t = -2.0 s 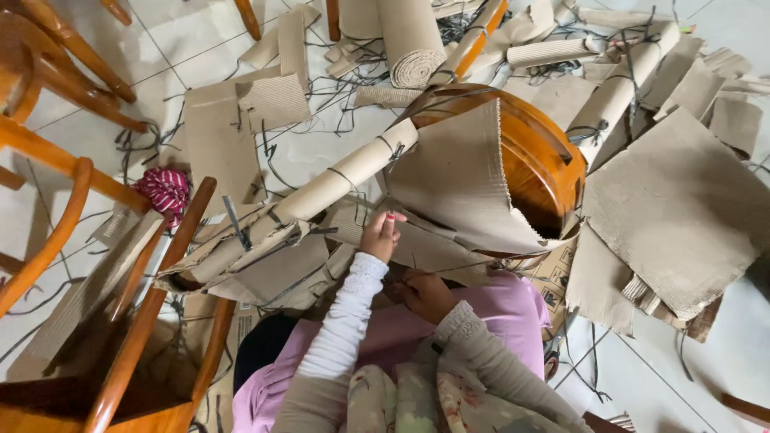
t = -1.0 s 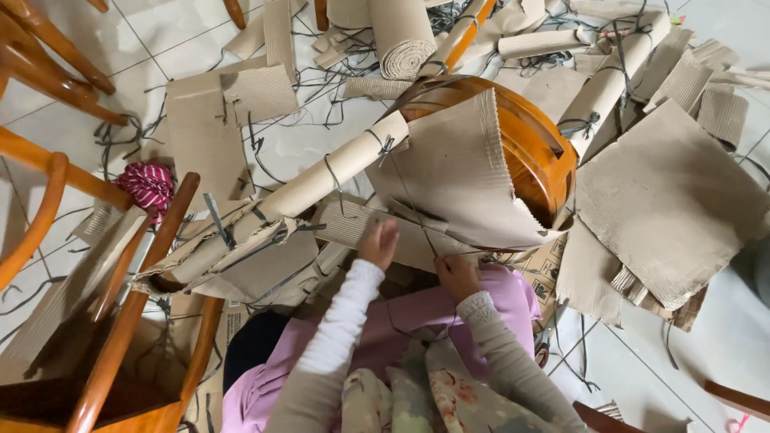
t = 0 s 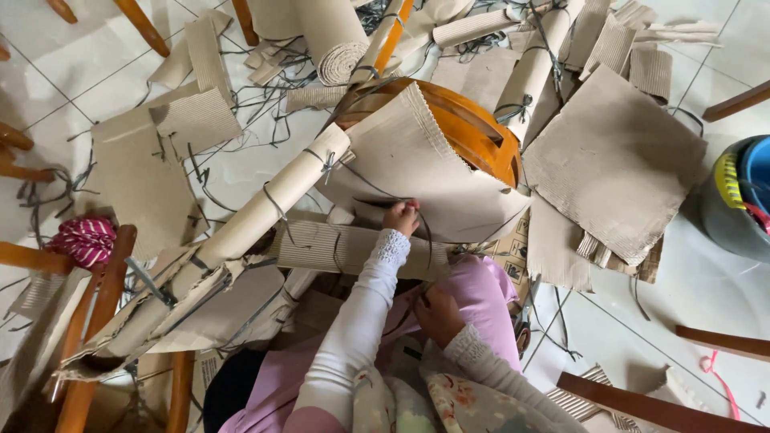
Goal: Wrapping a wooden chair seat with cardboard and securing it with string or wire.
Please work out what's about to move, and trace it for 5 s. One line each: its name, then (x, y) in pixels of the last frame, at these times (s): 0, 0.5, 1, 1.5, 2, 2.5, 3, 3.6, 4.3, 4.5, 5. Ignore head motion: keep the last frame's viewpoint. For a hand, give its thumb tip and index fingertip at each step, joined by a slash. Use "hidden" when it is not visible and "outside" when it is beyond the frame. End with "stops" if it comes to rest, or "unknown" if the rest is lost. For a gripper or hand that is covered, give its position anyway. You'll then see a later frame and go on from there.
dark grey string: (415, 209) (422, 216) (424, 231) (444, 229) (447, 228) (455, 222) (443, 232) (420, 223) (439, 236) stops
left hand: (414, 205)/(415, 205) (408, 206)/(412, 209) (431, 236)/(439, 240) (423, 220)/(434, 221) (447, 222)/(449, 226) (451, 212)/(460, 212) (444, 232)/(443, 241) (434, 237)/(435, 250) stops
right hand: (412, 296)/(419, 300) (452, 201)/(482, 172) (458, 173)/(467, 159) (493, 260)/(487, 258) (430, 272)/(434, 278) (407, 296)/(409, 296) (426, 267)/(444, 239) (408, 199)/(413, 200) (448, 238)/(446, 226) (439, 241)/(435, 232) (451, 234)/(462, 211)

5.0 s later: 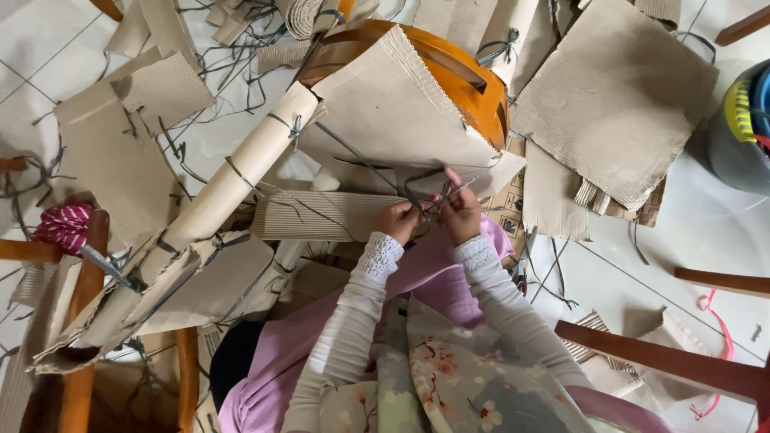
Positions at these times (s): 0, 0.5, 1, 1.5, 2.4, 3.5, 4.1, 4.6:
dark grey string: (430, 201) (442, 205) (437, 197) (438, 201) (416, 198) (412, 178) (406, 185) (408, 185)
left hand: (420, 206)/(426, 217) (414, 195)/(422, 204) (416, 198)/(420, 209) (417, 198)/(421, 211) (388, 178)/(396, 173) (383, 179)/(390, 180) stops
right hand: (441, 196)/(451, 171) (532, 223)/(524, 230) (433, 228)/(435, 197) (459, 276)/(478, 251) (454, 253)/(446, 254) (458, 180)/(480, 173) (400, 232)/(401, 241) (419, 267)/(420, 228)

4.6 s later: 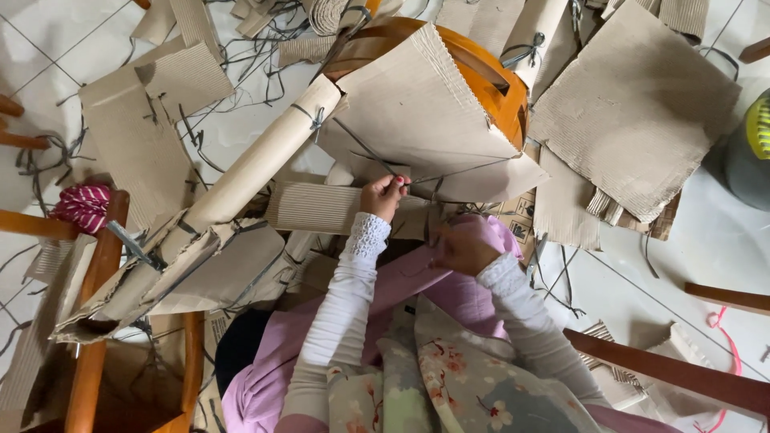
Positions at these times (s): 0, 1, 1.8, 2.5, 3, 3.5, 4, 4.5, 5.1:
dark grey string: (423, 183) (419, 181) (412, 182) (409, 158) (405, 163) (408, 152) (415, 153) (417, 153) (404, 140)
corrugated cardboard sheet: (421, 124) (421, 124) (421, 124) (421, 124) (421, 124) (430, 112) (438, 121) stops
left hand: (400, 178)/(409, 181) (405, 179)/(408, 192) (393, 172)/(393, 172) (390, 127)/(392, 136) (373, 161)/(367, 173) (375, 164)/(358, 165) (375, 133)/(366, 147) (379, 116)/(376, 136) (334, 73)/(336, 91)
right hand: (430, 264)/(433, 226) (423, 185)/(427, 181) (438, 177)/(430, 189) (416, 211)/(417, 195) (431, 193)/(430, 195) (494, 174)/(490, 186) (422, 201)/(418, 205) (405, 203)/(401, 211) (406, 207)/(400, 215)

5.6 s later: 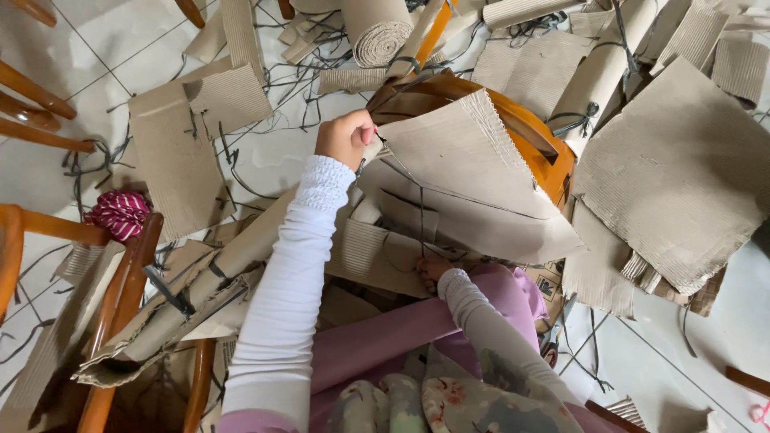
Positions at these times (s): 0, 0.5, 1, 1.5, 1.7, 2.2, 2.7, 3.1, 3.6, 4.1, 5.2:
dark grey string: (421, 188) (415, 192) (440, 247) (412, 263) (408, 267) (411, 270) (413, 270) (424, 262) (442, 250) (449, 231) (477, 243)
left hand: (362, 129)/(364, 143) (370, 246)/(374, 237) (403, 308)/(413, 304) (373, 270)/(382, 265) (372, 264)/(378, 259) (397, 290)/(402, 292) (389, 289)/(395, 291) (370, 265)/(365, 270) (405, 267)/(402, 251) (401, 227)/(409, 226) (398, 196)/(399, 194)
right hand: (417, 263)/(414, 270) (412, 264)/(412, 276) (422, 264)/(426, 277) (417, 324)/(417, 325) (402, 338)/(398, 335) (409, 331)/(407, 317) (408, 276)/(409, 271) (434, 262)/(431, 259) (457, 247)/(454, 246) (461, 234)/(459, 238) (580, 302)/(574, 301)

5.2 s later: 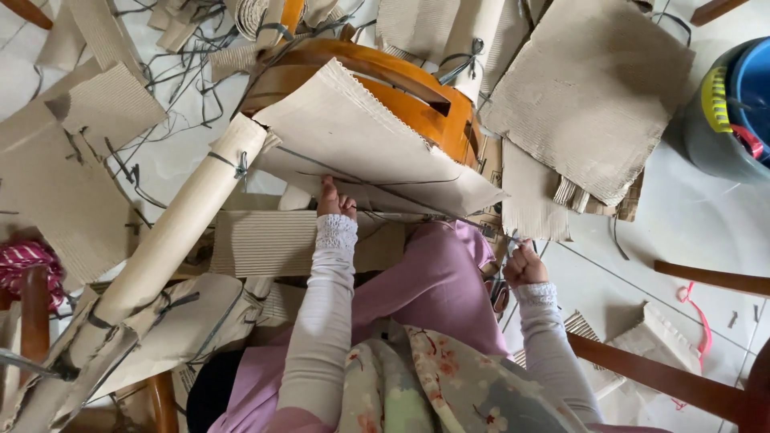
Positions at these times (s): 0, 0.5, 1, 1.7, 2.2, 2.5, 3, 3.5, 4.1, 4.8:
dark grey string: (415, 207) (412, 210) (406, 216) (389, 202) (391, 205) (386, 204) (389, 201) (386, 202) (388, 211) (379, 211)
left hand: (324, 178)/(327, 174) (316, 185)/(318, 180) (307, 196)/(311, 191) (302, 187)/(307, 182) (304, 182)/(309, 177) (304, 181)/(309, 177) (303, 177)/(310, 172) (300, 178)/(307, 173) (291, 183)/(297, 178) (263, 192)/(270, 187)
right hand: (523, 240)/(517, 241) (551, 222)/(542, 247) (464, 257)/(461, 249) (467, 215)/(473, 219) (463, 202)/(465, 209) (456, 210)/(454, 218) (485, 215)/(479, 221) (480, 230)/(475, 226) (481, 220)/(473, 219) (487, 219)/(490, 229)

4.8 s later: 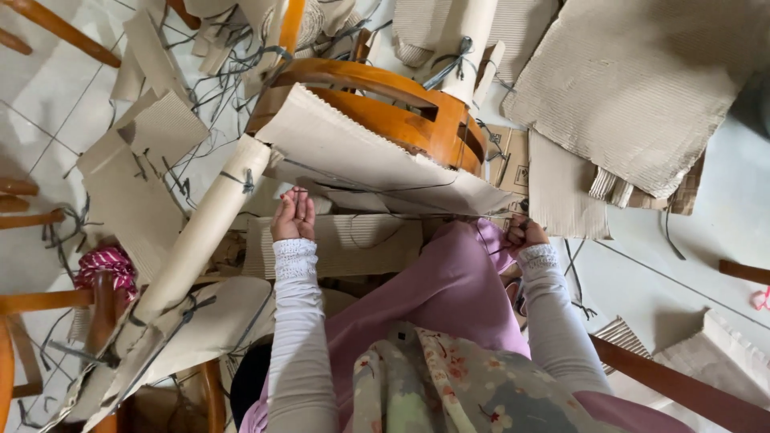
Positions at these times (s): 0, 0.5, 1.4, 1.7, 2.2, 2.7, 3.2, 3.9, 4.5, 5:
dark grey string: (397, 209) (395, 194) (368, 191) (369, 198) (363, 211) (370, 207) (370, 225) (360, 226) (344, 229) (341, 231)
left hand: (284, 195)/(291, 191) (264, 200)/(275, 197) (310, 245)/(304, 233) (336, 209)/(296, 176) (362, 214)/(338, 196) (344, 214)/(350, 211) (335, 210)/(340, 209) (326, 230)/(333, 235) (339, 217)/(340, 225) (330, 220)/(345, 209)
right hand: (515, 213)/(518, 224) (505, 245)/(510, 229) (383, 199)/(389, 192) (376, 208)/(387, 207) (367, 215)/(382, 222) (380, 212)/(382, 210) (395, 238)/(392, 235) (399, 222)/(392, 222) (385, 270)/(380, 276) (376, 261)/(371, 236)

